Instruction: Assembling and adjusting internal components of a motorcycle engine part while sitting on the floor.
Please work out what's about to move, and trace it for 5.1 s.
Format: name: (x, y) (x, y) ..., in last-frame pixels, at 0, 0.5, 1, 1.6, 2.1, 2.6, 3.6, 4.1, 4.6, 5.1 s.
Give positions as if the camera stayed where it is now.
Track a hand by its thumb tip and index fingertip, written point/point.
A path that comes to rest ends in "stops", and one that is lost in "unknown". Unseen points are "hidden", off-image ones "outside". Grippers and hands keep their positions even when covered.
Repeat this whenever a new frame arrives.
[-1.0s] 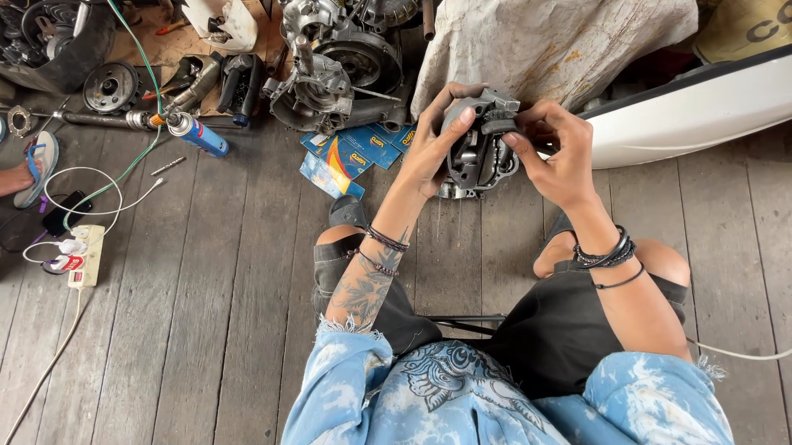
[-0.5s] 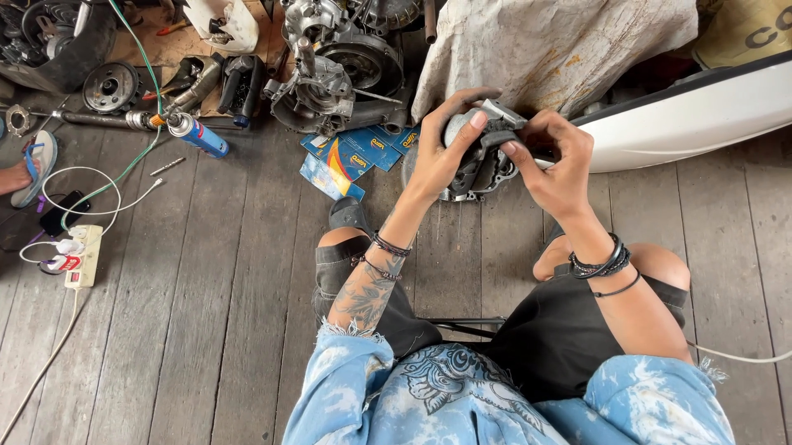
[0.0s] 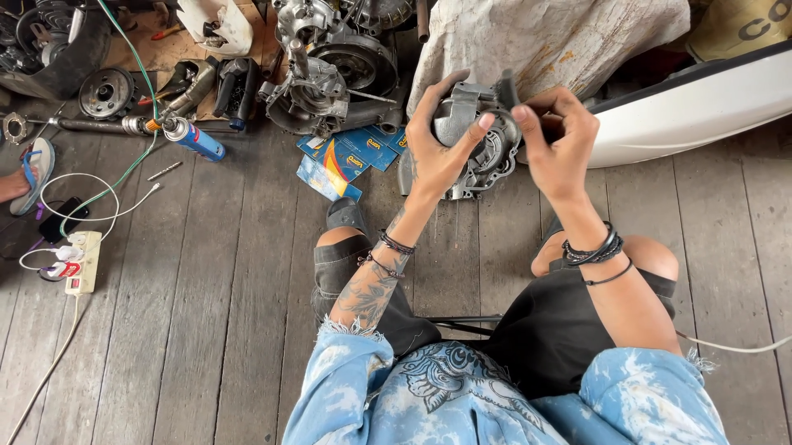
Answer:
small grey metal engine cover: (462, 120) (456, 121) (464, 124) (475, 132) (471, 136) (485, 140) (474, 139) (486, 142) (431, 118) (416, 120)
black-handled brush tool: (540, 124) (585, 102) (560, 121) (550, 133) (544, 136) (542, 140) (545, 139) (540, 140) (556, 129) (513, 149)
left hand: (489, 114)/(465, 74) (497, 138)/(458, 78) (513, 137)/(471, 79) (501, 150)/(461, 74) (499, 146)/(454, 79) (501, 168)/(477, 86) (500, 149)/(468, 81) (502, 168)/(483, 80) (453, 127)/(414, 66) (376, 76)/(425, 79)
right hand: (514, 107)/(526, 118) (565, 80)/(579, 99) (528, 104)/(543, 115) (508, 129)/(531, 132) (510, 134)/(533, 136) (509, 137)/(532, 137) (511, 137)/(532, 138) (505, 137)/(528, 137) (521, 117)/(548, 128) (490, 142)/(495, 133)

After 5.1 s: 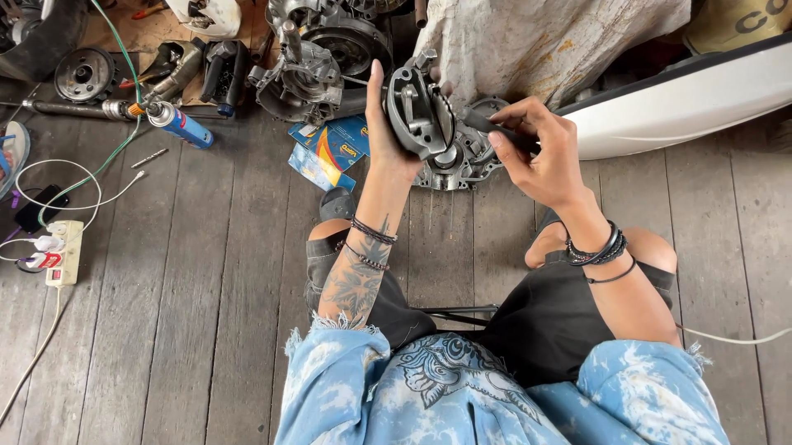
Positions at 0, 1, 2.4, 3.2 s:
small grey metal engine cover: (417, 109) (436, 119) (422, 95) (422, 104)
black-handled brush tool: (516, 140) (497, 170) (485, 178) (477, 181)
left hand: (376, 62)/(426, 66) (425, 78)/(430, 67) (448, 85)/(421, 63) (414, 80)/(416, 62)
right hand: (493, 132)/(498, 123) (467, 169)/(481, 168) (466, 153)/(480, 152) (459, 160)/(468, 162)

